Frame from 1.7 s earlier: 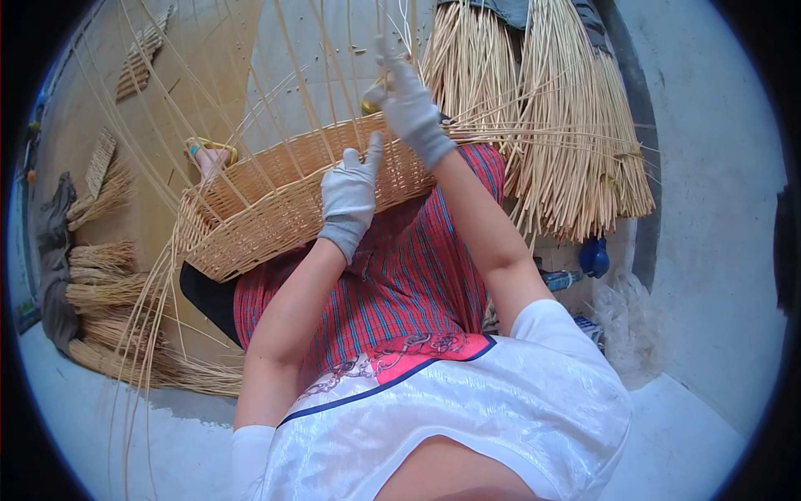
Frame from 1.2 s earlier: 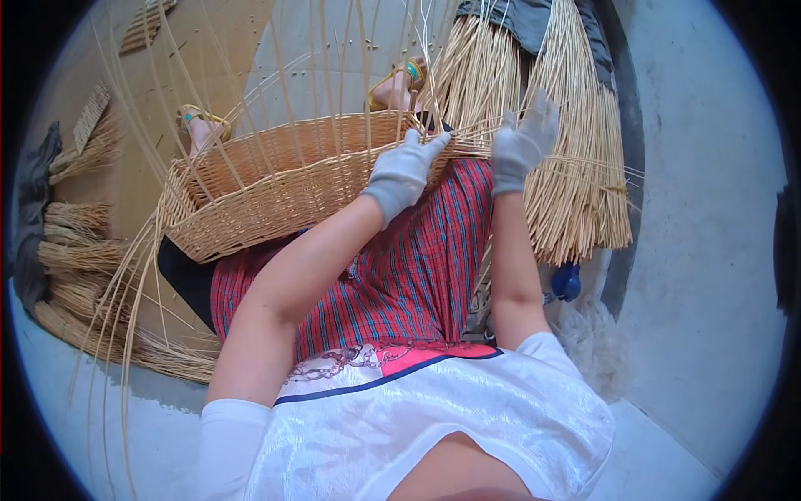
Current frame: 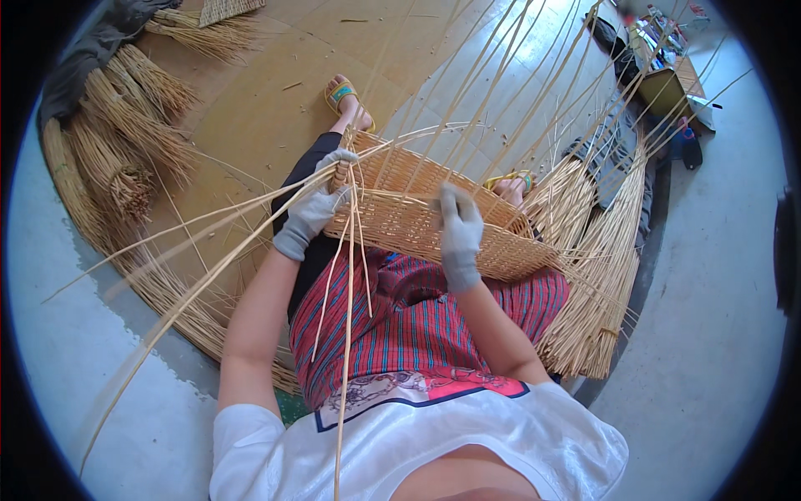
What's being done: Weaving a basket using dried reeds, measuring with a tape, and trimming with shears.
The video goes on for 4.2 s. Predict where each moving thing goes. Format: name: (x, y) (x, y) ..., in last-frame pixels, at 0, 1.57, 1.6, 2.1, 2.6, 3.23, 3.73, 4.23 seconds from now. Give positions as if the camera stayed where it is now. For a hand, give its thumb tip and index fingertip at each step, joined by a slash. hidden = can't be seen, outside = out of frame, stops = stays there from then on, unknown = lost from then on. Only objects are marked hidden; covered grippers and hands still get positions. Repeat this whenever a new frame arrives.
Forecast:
woven reed basket: (432, 215) (449, 219) (451, 218) (460, 222) (453, 223) (452, 226) (457, 223) (445, 219)
left hand: (361, 190)/(357, 161) (450, 227)/(475, 209) (458, 227)/(482, 209) (495, 231)/(489, 226) (488, 226)/(485, 223) (493, 222)/(493, 213) (487, 241)/(498, 217) (499, 258)/(515, 227)
right hand: (446, 191)/(441, 183) (512, 243)/(516, 235) (509, 248)/(511, 242) (521, 241)/(528, 238) (488, 247)/(493, 235) (534, 201)/(547, 180) (536, 242)/(542, 236) (544, 229)/(553, 224)

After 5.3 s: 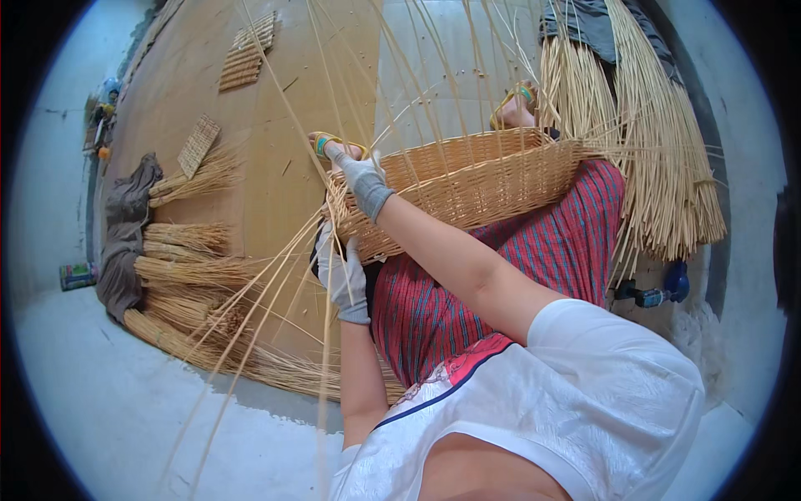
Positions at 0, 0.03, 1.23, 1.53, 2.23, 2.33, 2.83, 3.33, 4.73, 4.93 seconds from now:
woven reed basket: (451, 185) (449, 186) (460, 184) (465, 186) (463, 183) (459, 189) (465, 182) (469, 186) (454, 188) (456, 185)
left hand: (353, 236)/(330, 222) (352, 237)/(330, 222) (339, 235)/(322, 220) (345, 238)/(324, 220) (366, 206)/(349, 193) (361, 195)/(349, 183) (370, 191)/(355, 187) (432, 202)/(439, 166) (557, 174)/(564, 144) (475, 215)/(473, 198)
right hand: (333, 148)/(334, 153) (331, 149)/(333, 153) (322, 158)/(331, 139) (310, 165)/(319, 155) (427, 172)/(418, 178) (419, 176)/(413, 178) (429, 152)/(429, 127) (505, 145)/(510, 124) (607, 120)/(608, 109) (539, 176)/(533, 170)

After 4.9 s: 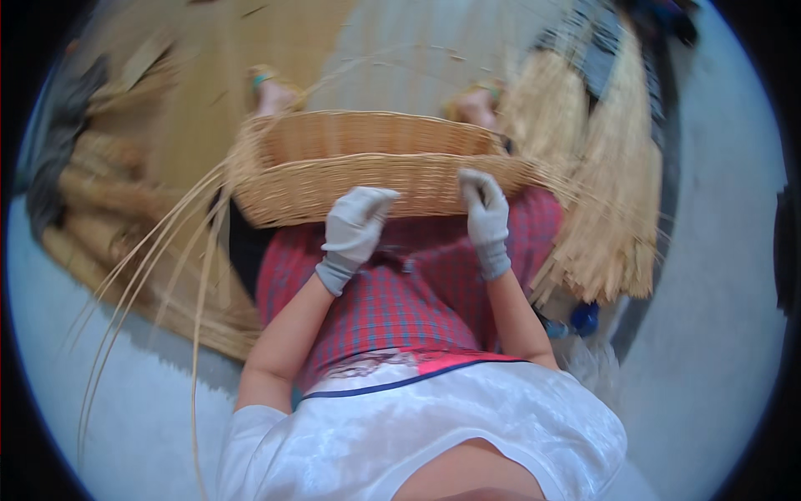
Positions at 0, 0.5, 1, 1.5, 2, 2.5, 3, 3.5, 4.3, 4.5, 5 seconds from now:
woven reed basket: (376, 167) (345, 173) (339, 171) (338, 173) (348, 170) (366, 177) (378, 169) (375, 166) (385, 169) (376, 171) (382, 170)
left hand: (385, 206)/(388, 187) (256, 204)/(252, 201) (248, 201)/(242, 192) (264, 179)/(258, 162) (263, 164)/(242, 141) (292, 156)/(292, 146) (316, 145)/(316, 152) (321, 139)/(318, 145) (382, 139)/(371, 148) (380, 137)/(369, 152) (376, 138)/(363, 143)
right hand: (469, 184)/(464, 176) (239, 256)/(222, 242) (234, 263)/(223, 242) (348, 162)/(346, 156) (343, 193)/(343, 166) (316, 153)/(319, 126) (349, 175)/(344, 152) (385, 109)/(412, 79) (416, 107)/(423, 76) (427, 114)/(451, 78) (449, 109)/(478, 84)

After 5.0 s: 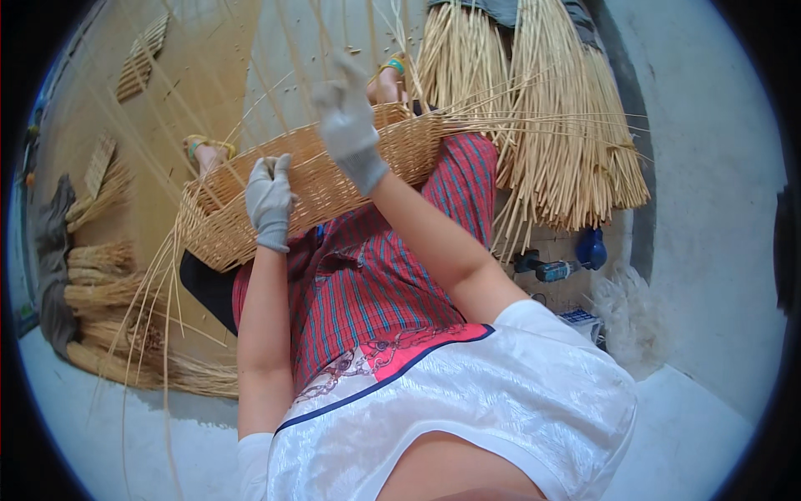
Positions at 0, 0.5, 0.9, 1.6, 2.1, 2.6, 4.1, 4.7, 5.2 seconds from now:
left hand: (292, 153)/(286, 163) (344, 132)/(339, 139) (398, 150)/(404, 106) (196, 232)/(183, 234) (215, 232)/(193, 221) (213, 244)/(191, 232) (281, 196)/(283, 165) (372, 159)/(384, 124) (320, 184)/(319, 168)
right hand: (330, 100)/(347, 66) (377, 85)/(387, 63) (420, 75)/(415, 53) (325, 203)/(312, 197) (187, 164)/(201, 143) (145, 192)/(159, 174) (304, 119)/(307, 85) (418, 105)/(417, 92) (475, 136)/(471, 122)

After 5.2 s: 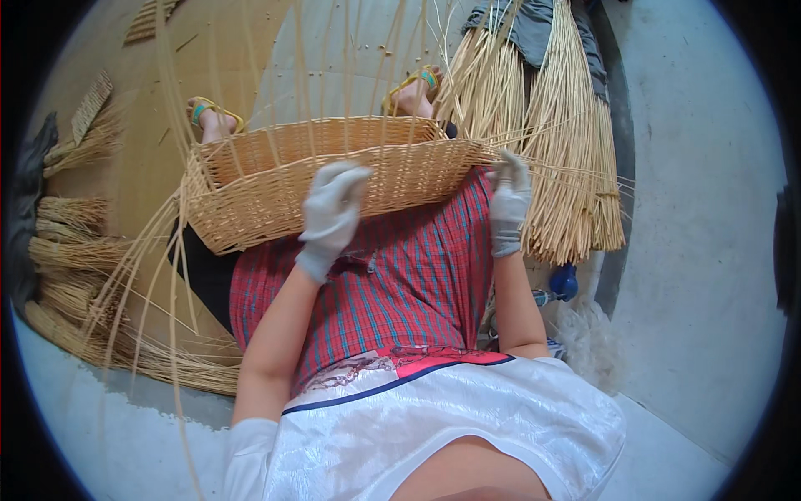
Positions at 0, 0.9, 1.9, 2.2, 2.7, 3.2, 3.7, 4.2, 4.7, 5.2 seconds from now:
woven reed basket: (325, 178) (288, 181) (316, 177) (325, 176) (327, 174) (324, 176) (332, 178) (325, 175) stops
left hand: (354, 183)/(358, 167) (207, 208)/(207, 187) (250, 194)/(237, 179) (258, 151)/(266, 170) (274, 161)/(274, 166) (323, 183)/(330, 143) (388, 182)/(398, 141) (336, 180)/(340, 167) (194, 227)/(187, 214) (262, 208)/(239, 162)
right hand: (504, 170)/(503, 157) (258, 250)/(247, 236) (248, 166)/(249, 147) (296, 182)/(288, 157) (321, 154)/(317, 136) (361, 123)/(362, 103) (425, 131)/(438, 100) (434, 178)/(432, 152) (198, 289)/(174, 288) (237, 97)/(231, 62)

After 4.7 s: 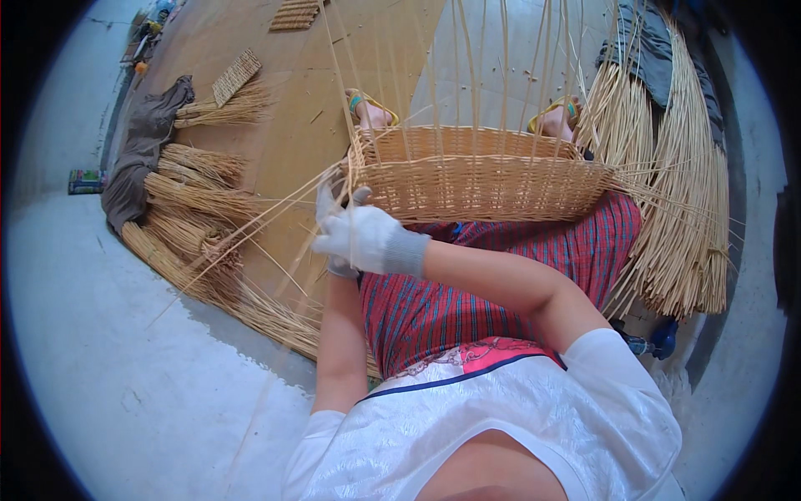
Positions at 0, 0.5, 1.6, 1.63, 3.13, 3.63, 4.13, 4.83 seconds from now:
left hand: (344, 196)/(338, 185) (409, 196)/(395, 151) (503, 182)/(521, 143) (511, 181)/(529, 142) (387, 157)/(375, 154) (440, 179)/(429, 143) (489, 186)/(488, 148) (361, 175)/(347, 160)
right hand: (337, 246)/(314, 240) (400, 94)/(395, 64) (573, 142)/(605, 133) (575, 151)/(598, 143) (391, 102)/(389, 71) (452, 102)/(445, 71) (490, 95)/(483, 81) (355, 109)/(354, 103)

